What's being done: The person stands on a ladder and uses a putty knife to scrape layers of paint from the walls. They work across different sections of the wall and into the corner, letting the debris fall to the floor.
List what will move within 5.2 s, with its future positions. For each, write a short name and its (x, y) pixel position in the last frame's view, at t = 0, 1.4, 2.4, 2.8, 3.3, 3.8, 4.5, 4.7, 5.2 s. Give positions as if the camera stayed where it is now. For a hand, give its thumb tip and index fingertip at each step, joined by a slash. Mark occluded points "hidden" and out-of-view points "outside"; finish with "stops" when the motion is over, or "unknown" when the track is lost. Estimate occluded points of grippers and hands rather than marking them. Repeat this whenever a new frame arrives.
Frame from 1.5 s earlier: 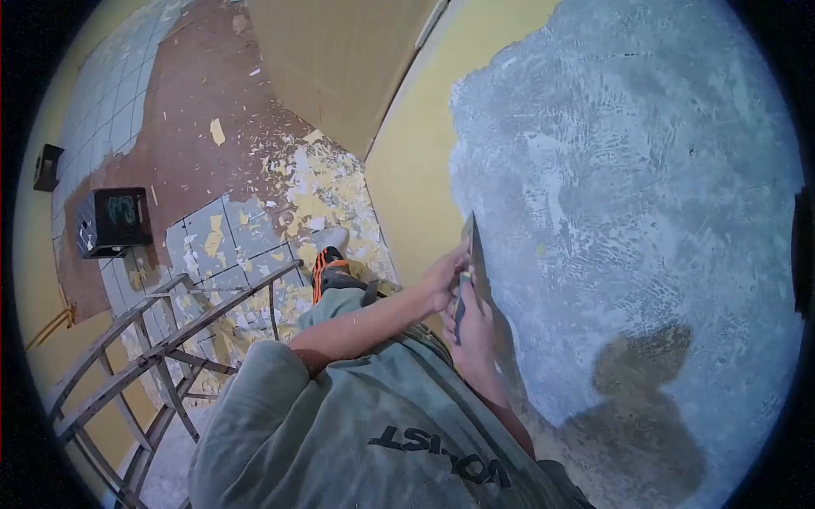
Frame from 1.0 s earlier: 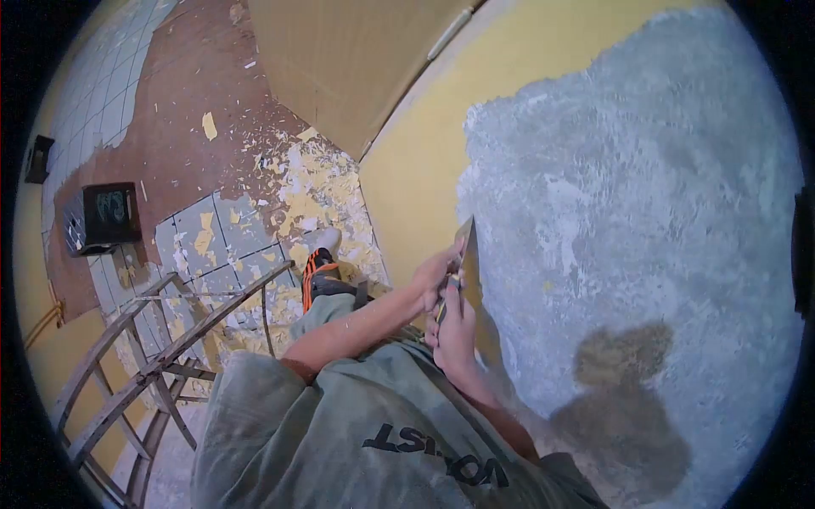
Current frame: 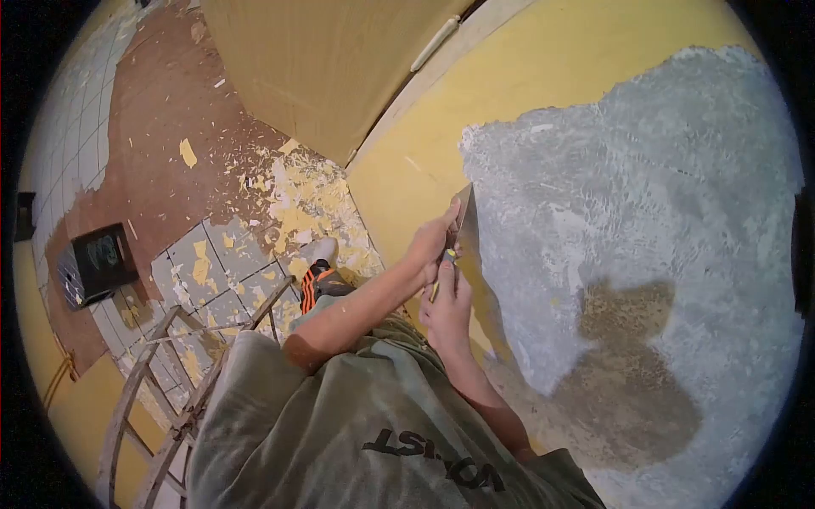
putty knife with black and yellow handle: (451, 248) (472, 305) (447, 247) (458, 255) (456, 306) (483, 391) (497, 449) (517, 400) (520, 403)
left hand: (452, 201)/(454, 232) (470, 277)/(474, 286) (448, 230)/(445, 230) (461, 239)/(455, 230) (417, 238)/(403, 235) (461, 424)/(497, 423) (485, 450)/(495, 444) (501, 416)/(507, 410) (508, 423)/(512, 414)
right hand: (453, 269)/(438, 281) (478, 329)/(477, 312) (447, 278)/(455, 262) (453, 290)/(457, 272) (455, 324)/(467, 307) (462, 413)/(464, 414) (499, 459)/(495, 458) (518, 422)/(521, 419) (514, 426)/(517, 424)

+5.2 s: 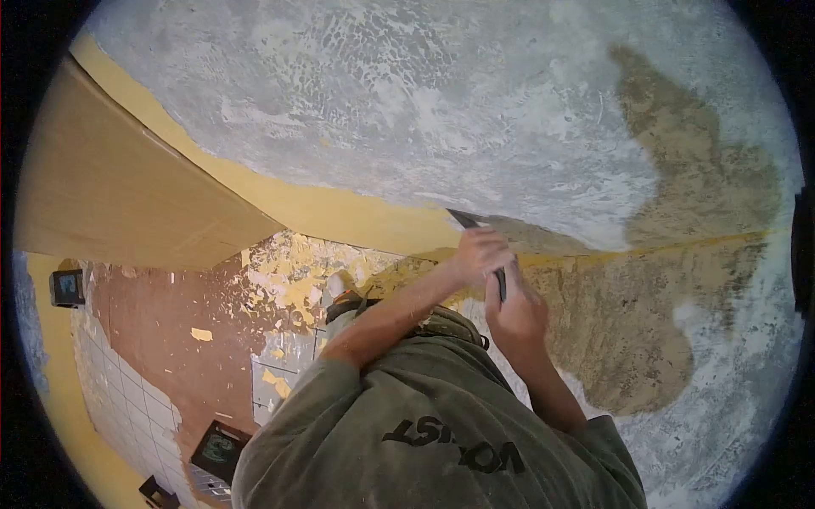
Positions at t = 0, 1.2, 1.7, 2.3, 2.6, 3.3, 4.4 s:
putty knife with black and yellow handle: (484, 242) (479, 242) (490, 251) (498, 254) (487, 260) (432, 237) (490, 283)
left hand: (509, 271)/(501, 258) (502, 260)/(492, 249) (506, 274)/(507, 261) (503, 282)/(511, 268) (488, 284)/(500, 272) (462, 264)/(454, 247) (503, 294)/(498, 271)
right hand: (490, 271)/(500, 264) (486, 265)/(493, 255) (500, 282)/(510, 270) (508, 284)/(516, 279) (493, 290)/(499, 287) (438, 263)/(447, 256) (485, 294)/(494, 278)

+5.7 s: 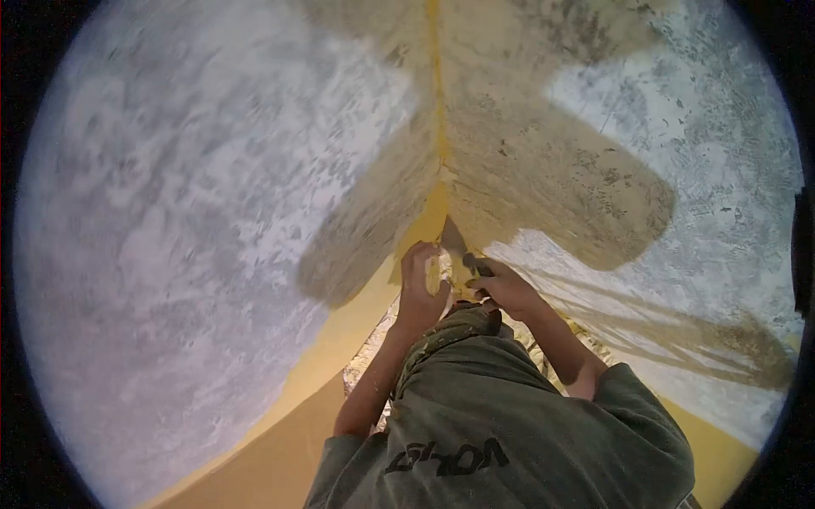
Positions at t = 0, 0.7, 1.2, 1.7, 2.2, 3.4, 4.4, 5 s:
putty knife with black and yellow handle: (466, 257) (460, 169) (436, 196) (432, 207) (433, 207) (416, 252) (412, 259) (423, 253)
left hand: (447, 280)/(441, 253) (454, 170)/(462, 173) (430, 187)/(442, 204) (425, 194)/(439, 208) (430, 192)/(446, 207) (421, 241)/(424, 251) (407, 250)/(416, 257) (419, 243)/(429, 255)
right hand: (469, 278)/(469, 270) (464, 216)/(473, 188) (433, 220)/(441, 203) (435, 224)/(439, 207) (434, 228)/(438, 211) (428, 254)/(413, 258) (425, 264)/(416, 261) (429, 260)/(417, 263)

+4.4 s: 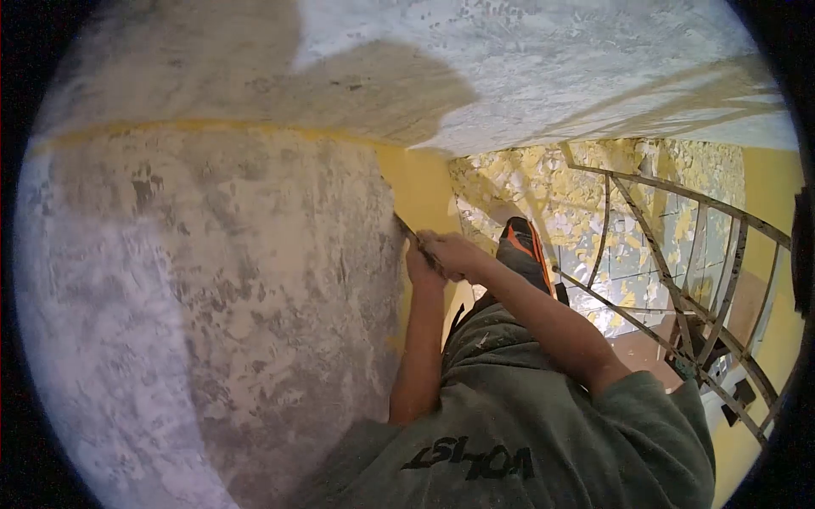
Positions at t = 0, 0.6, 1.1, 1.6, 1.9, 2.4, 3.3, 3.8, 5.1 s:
putty knife with black and yellow handle: (416, 239) (422, 224) (417, 238) (418, 222) (423, 233) (419, 214) (420, 234) (414, 200) (410, 211)
left hand: (411, 230)/(422, 230) (412, 218)/(429, 219) (407, 228)/(416, 227) (412, 211)/(426, 210) (412, 222)/(421, 224) (414, 211)/(431, 214) (410, 223)/(424, 219) (410, 204)/(416, 212) (398, 195)/(413, 193)
right hand: (425, 239)/(417, 242) (430, 227)/(425, 238) (430, 241)/(431, 256) (428, 229)/(420, 225) (432, 237)/(422, 233) (428, 221)/(429, 224) (438, 232)/(428, 232) (431, 215)/(424, 214) (426, 216)/(416, 215)

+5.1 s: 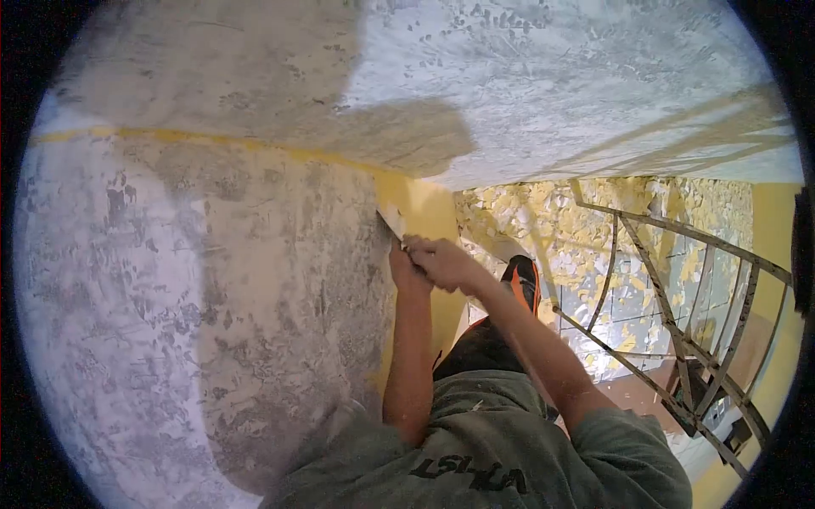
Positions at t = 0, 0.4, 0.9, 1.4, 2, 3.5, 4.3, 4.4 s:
putty knife with black and yellow handle: (404, 244) (403, 251) (405, 208) (416, 236) (455, 270) (652, 388) (610, 429) (605, 431)
left hand: (393, 226)/(409, 225) (390, 237)/(402, 243) (392, 203)/(405, 211) (403, 229)/(420, 237) (439, 259)/(451, 266) (630, 415)/(642, 399) (599, 479)/(605, 457) (586, 480)/(594, 460)
right hand: (418, 251)/(409, 250) (413, 249)/(409, 248) (415, 226)/(415, 232) (419, 234)/(421, 241) (458, 281)/(462, 286) (633, 405)/(640, 392) (600, 443)/(602, 434) (596, 444)/(597, 436)

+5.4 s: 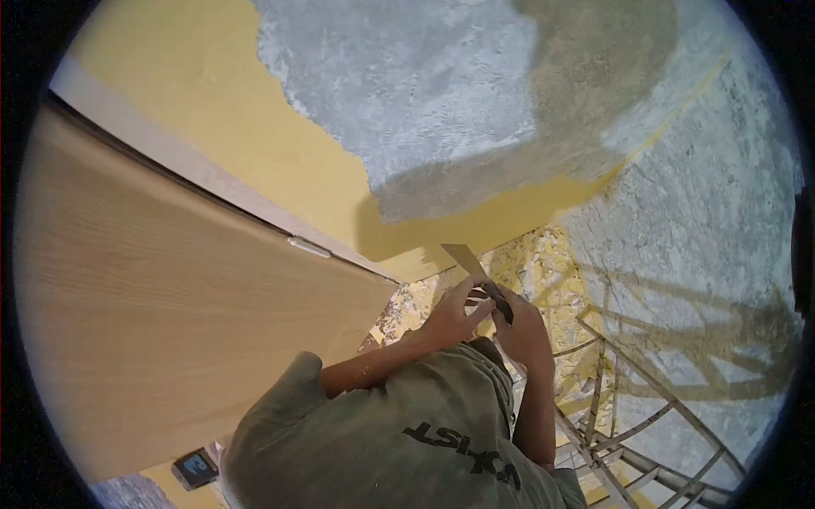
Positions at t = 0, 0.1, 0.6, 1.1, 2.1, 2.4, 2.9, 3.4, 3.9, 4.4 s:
putty knife with black and yellow handle: (481, 279) (487, 278) (457, 230) (452, 247) (445, 210) (454, 192) (466, 206) (463, 276) (491, 252) (464, 232)
left hand: (492, 301)/(487, 283) (485, 297)/(481, 279) (419, 221)/(437, 214) (405, 230)/(423, 223) (411, 212)/(435, 205) (416, 189)/(440, 191) (406, 208)/(435, 206) (431, 279)/(446, 279) (517, 264)/(516, 237) (498, 238)/(491, 222)
right hand: (500, 310)/(504, 287) (502, 301)/(504, 281) (484, 242)/(478, 227) (461, 257)/(459, 243) (478, 236)/(471, 223) (492, 217)/(487, 198) (477, 219)/(473, 198) (480, 286)/(481, 272) (510, 269)/(516, 260) (484, 249)/(490, 237)

